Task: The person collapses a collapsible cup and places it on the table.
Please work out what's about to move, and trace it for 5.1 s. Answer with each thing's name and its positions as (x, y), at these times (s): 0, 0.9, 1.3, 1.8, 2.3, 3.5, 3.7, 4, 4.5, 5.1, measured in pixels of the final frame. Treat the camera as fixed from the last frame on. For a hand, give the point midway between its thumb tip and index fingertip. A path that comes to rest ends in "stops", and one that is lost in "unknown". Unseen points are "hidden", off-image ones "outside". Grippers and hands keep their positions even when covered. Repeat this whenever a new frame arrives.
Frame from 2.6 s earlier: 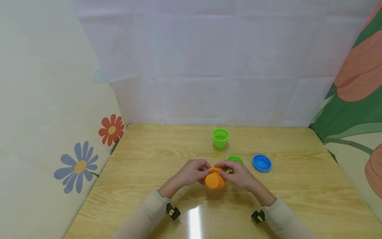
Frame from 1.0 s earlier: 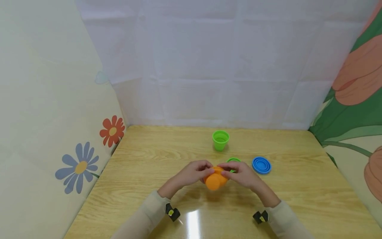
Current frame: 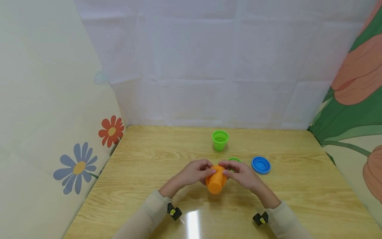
orange collapsible cup: (216, 179) (217, 181) (217, 180) (217, 177) (217, 174) (218, 179) (218, 179) (219, 177) (218, 174) (217, 172)

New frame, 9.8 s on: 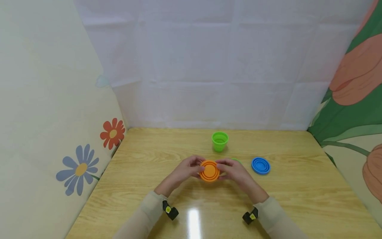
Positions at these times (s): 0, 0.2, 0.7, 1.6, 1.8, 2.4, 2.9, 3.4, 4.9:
left hand: (193, 164) (192, 163) (191, 163) (191, 171) (191, 172) (190, 162) (187, 163) (186, 166) (183, 154)
right hand: (204, 162) (204, 162) (204, 161) (202, 162) (202, 161) (203, 161) (201, 162) (199, 165) (208, 153)

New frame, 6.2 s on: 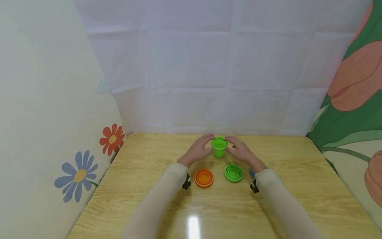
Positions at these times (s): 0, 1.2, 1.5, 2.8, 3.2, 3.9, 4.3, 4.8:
green collapsible cup: (219, 147) (219, 150) (218, 153) (216, 185) (216, 186) (216, 182) (216, 187) (216, 189)
left hand: (202, 142) (204, 144) (202, 148) (200, 177) (199, 179) (199, 176) (201, 181) (201, 183)
right hand: (212, 143) (209, 141) (209, 145) (208, 176) (207, 180) (209, 174) (209, 178) (208, 181)

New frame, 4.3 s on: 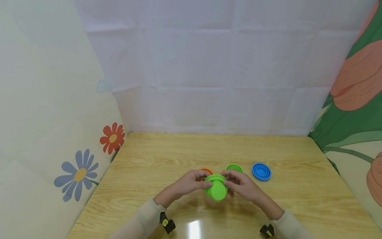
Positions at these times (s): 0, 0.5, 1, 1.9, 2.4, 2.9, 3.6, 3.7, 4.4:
left hand: (201, 181) (201, 183) (202, 183) (201, 175) (200, 176) (200, 177) (201, 179) (201, 179) (202, 171)

